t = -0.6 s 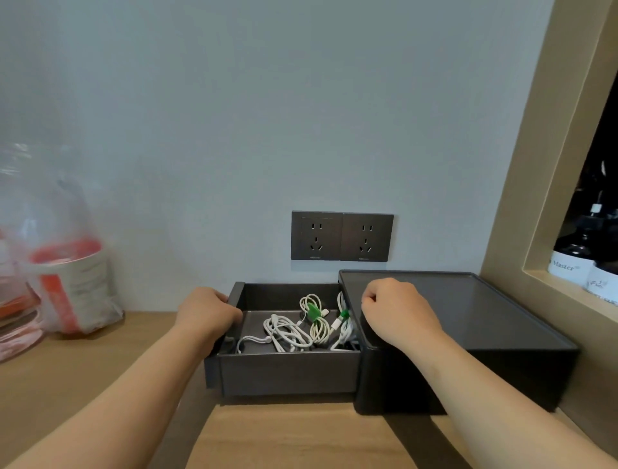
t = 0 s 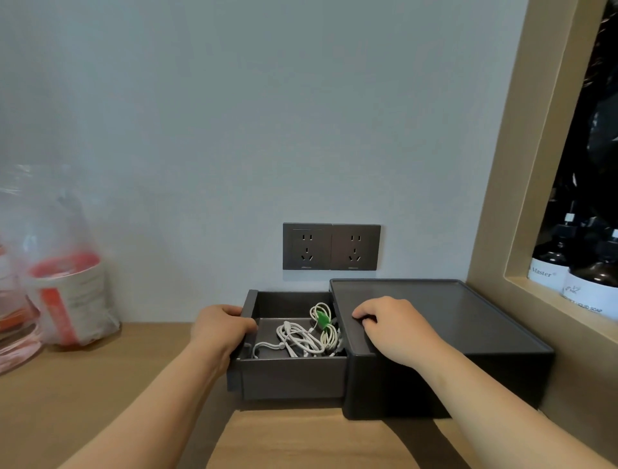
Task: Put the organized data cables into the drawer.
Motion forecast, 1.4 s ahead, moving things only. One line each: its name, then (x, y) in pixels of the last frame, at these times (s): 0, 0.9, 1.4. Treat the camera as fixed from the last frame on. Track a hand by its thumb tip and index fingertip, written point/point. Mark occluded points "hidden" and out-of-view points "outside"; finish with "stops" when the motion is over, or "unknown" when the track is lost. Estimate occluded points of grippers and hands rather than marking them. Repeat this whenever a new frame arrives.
dark gray plastic drawer: (292, 350) (323, 355) (337, 351)
left hand: (255, 329)/(254, 315) (302, 328)/(321, 317) (331, 324)/(346, 312)
right hand: (367, 312)/(347, 307) (380, 315)/(351, 312) (376, 319)/(351, 309)

